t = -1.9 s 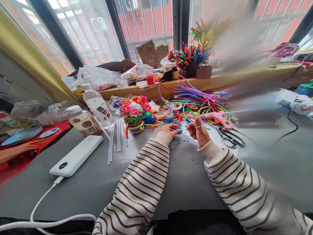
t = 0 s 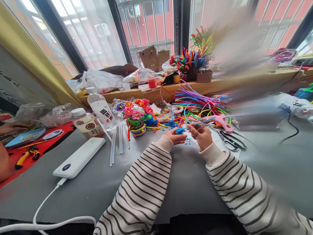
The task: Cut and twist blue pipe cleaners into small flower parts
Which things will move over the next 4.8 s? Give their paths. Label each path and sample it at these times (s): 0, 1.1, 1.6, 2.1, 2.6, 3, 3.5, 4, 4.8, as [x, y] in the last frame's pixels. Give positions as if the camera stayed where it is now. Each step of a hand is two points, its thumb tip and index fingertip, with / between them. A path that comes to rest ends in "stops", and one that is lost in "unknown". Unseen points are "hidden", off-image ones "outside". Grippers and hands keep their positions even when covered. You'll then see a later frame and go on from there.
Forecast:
small silver scissors: [203, 124] [211, 125] [208, 124] [192, 129] [215, 123] [199, 127] [204, 126] stops
blue pipe cleaner with coiled head: [179, 131] [189, 129] [184, 133] [178, 137] [173, 138] [176, 141] [176, 132] [184, 132] [176, 132]
left hand: [188, 136]/[185, 132] [186, 159]/[186, 143] [160, 139]/[161, 137] [181, 137]/[179, 131] [179, 132]/[179, 136] [183, 135]/[183, 139] [181, 138]/[178, 137] [165, 127]/[164, 127] [170, 127]/[169, 130]
right hand: [189, 127]/[189, 127] [199, 120]/[200, 126] [193, 123]/[195, 127] [181, 132]/[184, 134] [208, 117]/[206, 120] [187, 127]/[185, 129] [192, 123]/[191, 125] [188, 126]/[188, 130] [192, 123]/[192, 124]

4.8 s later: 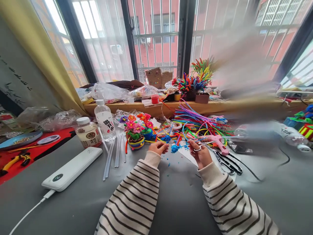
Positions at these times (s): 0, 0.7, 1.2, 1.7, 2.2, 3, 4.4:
small silver scissors: [201, 146] [206, 145] [206, 145] [200, 148] [193, 149] [189, 149] [182, 149]
blue pipe cleaner with coiled head: [175, 148] [180, 144] [179, 144] [178, 146] [167, 131] [169, 128] [168, 124]
left hand: [169, 142]/[168, 145] [178, 170]/[184, 168] [175, 154]/[177, 153] [177, 146]/[180, 149] [165, 129]/[167, 129] [177, 140]/[178, 139] [170, 137]/[173, 139]
right hand: [191, 141]/[190, 142] [197, 140]/[197, 139] [196, 141]/[196, 140] [189, 143]/[187, 141] [183, 149]/[181, 149] [179, 149]/[177, 153] [179, 154]/[178, 161]

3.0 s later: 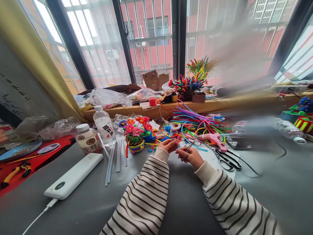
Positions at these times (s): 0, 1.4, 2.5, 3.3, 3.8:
small silver scissors: [189, 149] [181, 150] [176, 157] stops
left hand: [177, 141]/[177, 140] [170, 139]/[173, 140] [169, 136]/[170, 136] stops
right hand: [178, 150]/[177, 153] [178, 155]/[178, 162] [176, 164]/[178, 174] [173, 166]/[180, 177] [172, 164]/[182, 175]

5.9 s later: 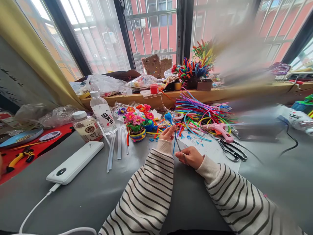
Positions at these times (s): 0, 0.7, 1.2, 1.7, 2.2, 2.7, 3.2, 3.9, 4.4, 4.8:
small silver scissors: [179, 148] [182, 145] [195, 138] [195, 138] [183, 144] [181, 146] stops
blue pipe cleaner with coiled head: [168, 117] [162, 118] [167, 116] [164, 113] [160, 109] [164, 108] [167, 108] [161, 112] [157, 113] [157, 113]
left hand: [175, 125]/[175, 126] [171, 125]/[171, 125] [180, 129]/[179, 127] [182, 132]/[180, 129] [177, 129]/[175, 125] [176, 129]/[176, 125] [177, 130]/[177, 125] [176, 129]/[175, 127] stops
right hand: [174, 154]/[184, 164] [177, 148]/[185, 161] [182, 142]/[181, 145] [182, 142]/[181, 144] [178, 149]/[180, 161] [179, 151]/[182, 167] [176, 154]/[183, 167] [176, 154]/[186, 165] stops

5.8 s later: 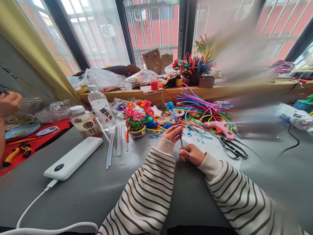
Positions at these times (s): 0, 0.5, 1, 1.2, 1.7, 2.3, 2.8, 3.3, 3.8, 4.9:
small silver scissors: [182, 144] [183, 144] [182, 143] [182, 143] [182, 143] [184, 142] [186, 144] [188, 144] [195, 137] [186, 141]
blue pipe cleaner with coiled head: [170, 106] [165, 106] [165, 105] [166, 105] [164, 106] [153, 116] [168, 111] [150, 119] [170, 106] [162, 115]
left hand: [182, 127]/[181, 126] [181, 127]/[181, 125] [180, 127]/[179, 126] [180, 127]/[179, 126] [180, 126]/[179, 126] [175, 124]/[176, 125] [184, 133]/[185, 135] [167, 121]/[168, 122] [183, 129]/[183, 129] [165, 119]/[166, 120]
right hand: [179, 150]/[184, 162] [179, 149]/[186, 161] [178, 149]/[186, 162] [177, 150]/[187, 161] [176, 150]/[187, 162] [178, 147]/[188, 160] [179, 150]/[183, 161] [177, 153]/[181, 159] [183, 140]/[183, 142] [181, 146]/[178, 157]

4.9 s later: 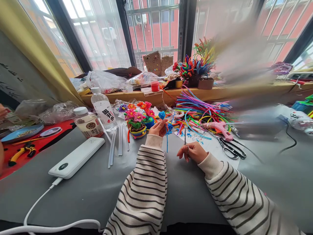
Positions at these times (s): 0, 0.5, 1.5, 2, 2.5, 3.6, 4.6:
small silver scissors: [185, 142] [181, 145] [181, 150] [182, 148] [183, 146] [179, 152] [180, 146]
blue pipe cleaner with coiled head: [162, 116] [163, 116] [165, 118] [164, 118] [163, 118] [172, 121] [166, 120]
left hand: [165, 120]/[166, 120] [165, 121]/[168, 121] [169, 122]/[170, 122] [169, 121]/[169, 123] [168, 121]/[169, 123] [175, 125]/[175, 126] [171, 123]/[171, 125]
right hand: [180, 146]/[178, 157] [178, 154]/[178, 163] [180, 151]/[186, 165] [181, 148]/[189, 163] [181, 147]/[188, 162] [182, 152]/[182, 167] [180, 149]/[187, 163]

